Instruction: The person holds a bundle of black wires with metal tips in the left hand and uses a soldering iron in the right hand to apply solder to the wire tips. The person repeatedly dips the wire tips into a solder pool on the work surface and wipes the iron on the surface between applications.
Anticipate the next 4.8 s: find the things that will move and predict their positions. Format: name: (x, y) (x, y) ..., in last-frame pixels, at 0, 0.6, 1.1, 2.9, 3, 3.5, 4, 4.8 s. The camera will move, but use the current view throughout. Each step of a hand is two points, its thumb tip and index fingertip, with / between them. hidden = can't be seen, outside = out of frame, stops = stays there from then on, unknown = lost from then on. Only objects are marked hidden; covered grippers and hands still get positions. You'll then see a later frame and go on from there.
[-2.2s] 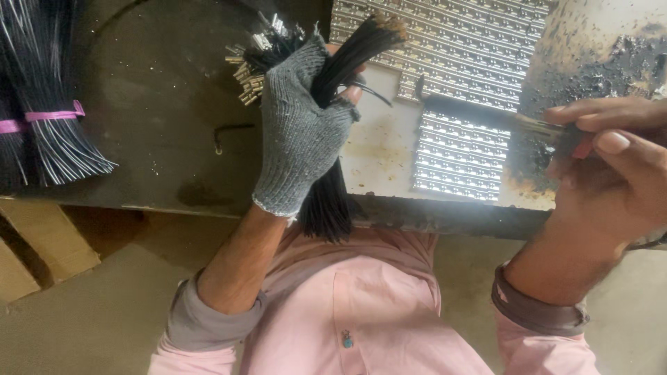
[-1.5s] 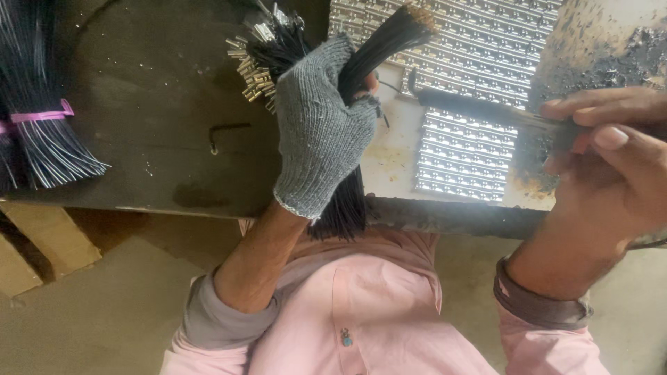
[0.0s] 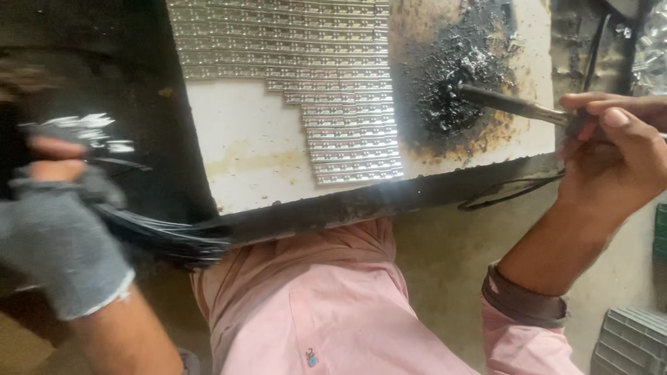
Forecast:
bundle of black wires with metal tips: (68, 187) (219, 124) (231, 126) (183, 140) (187, 133) (213, 119) (211, 118) (68, 155)
soldering iron: (563, 119) (467, 102) (413, 93) (519, 107) (487, 105) (395, 71) (378, 121) (555, 123)
left hand: (78, 155)/(88, 147) (253, 86)/(248, 92) (256, 91)/(252, 92) (213, 88)/(212, 91) (220, 77)/(216, 80) (232, 73)/(222, 77) (232, 75)/(222, 78) (98, 98)/(96, 93)
right hand: (620, 128)/(599, 130) (530, 104)/(514, 107) (459, 80)/(453, 96) (550, 119)/(536, 122) (535, 109)/(521, 114) (444, 57)/(432, 75) (397, 114)/(391, 119) (602, 136)/(586, 138)

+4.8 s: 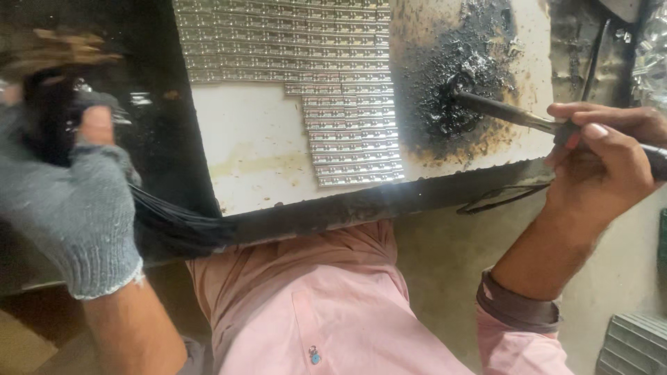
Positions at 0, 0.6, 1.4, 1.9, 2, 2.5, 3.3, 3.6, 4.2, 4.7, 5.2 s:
bundle of black wires with metal tips: (78, 156) (207, 130) (232, 122) (231, 127) (233, 127) (244, 124) (235, 123) (220, 125) outside (98, 112) (122, 113)
soldering iron: (555, 128) (483, 115) (414, 82) (413, 86) (413, 85) (408, 85) (568, 103) (566, 124) (561, 124) (450, 115) (332, 56)
left hand: (108, 101)/(106, 96) (237, 88)/(242, 86) (260, 84)/(250, 82) (254, 86)/(248, 89) (255, 87)/(251, 87) (261, 92)/(253, 95) (249, 92)/(247, 92) (243, 88)/(241, 92) (15, 77)/outside (139, 66)/(139, 70) (150, 68)/(147, 67)
right hand: (602, 141)/(586, 143) (536, 120)/(522, 126) (458, 72)/(454, 86) (466, 76)/(456, 94) (463, 75)/(450, 94) (454, 72)/(445, 87) (602, 125)/(584, 128) (622, 134)/(602, 134) (610, 135)/(591, 137) (497, 114)/(490, 112) (352, 41)/(347, 55)

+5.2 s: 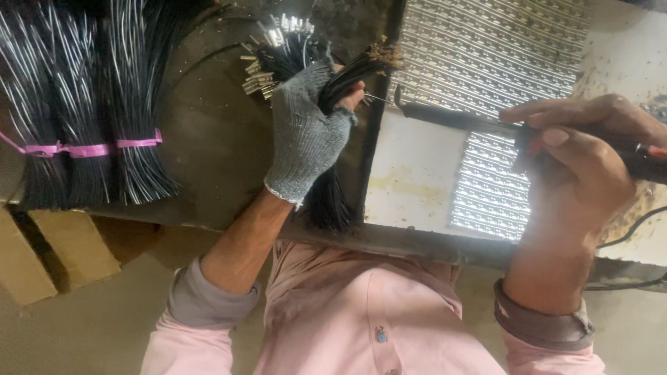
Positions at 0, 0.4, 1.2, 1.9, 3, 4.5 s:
bundle of black wires with metal tips: (318, 115) (320, 117) (289, 111) (309, 117) (330, 118) (322, 117)
soldering iron: (532, 133) (510, 148) outside outside (525, 137) outside
left hand: (358, 88)/(355, 85) (360, 85)/(358, 82) (321, 76)/(316, 84) (343, 90)/(341, 89) (369, 87)/(366, 80) (354, 86)/(349, 87)
right hand: (563, 132)/(545, 137) (513, 123)/(507, 135) outside outside (570, 139)/(552, 146) outside

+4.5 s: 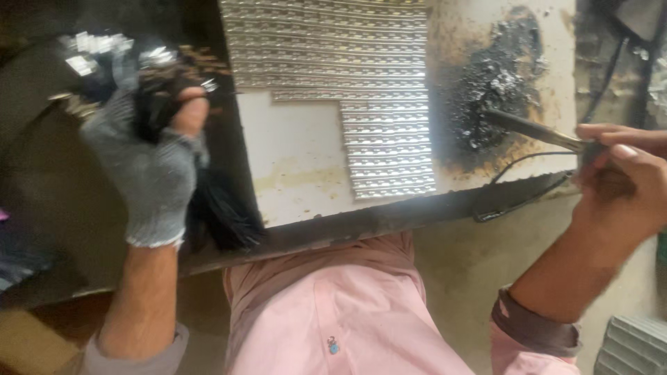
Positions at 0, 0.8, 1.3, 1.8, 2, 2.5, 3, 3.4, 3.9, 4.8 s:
bundle of black wires with metal tips: (167, 135) (212, 123) (213, 124) (198, 126) (157, 128) (71, 125) (205, 126) (215, 124) (226, 126) (104, 123)
soldering iron: (580, 148) (404, 86) (397, 89) (555, 141) (601, 157) (582, 149) (492, 120) (416, 93) (410, 97) (586, 153)
left hand: (186, 91)/(187, 93) (242, 84)/(238, 94) (239, 87)/(238, 91) (229, 84)/(226, 85) (167, 108)/(188, 106) (84, 86)/(98, 92) (241, 87)/(239, 88) (256, 86)/(248, 94) (258, 86)/(250, 88) (121, 103)/(123, 97)
right hand: (627, 160)/(613, 161) (441, 75)/(434, 97) (436, 73)/(428, 92) unknown

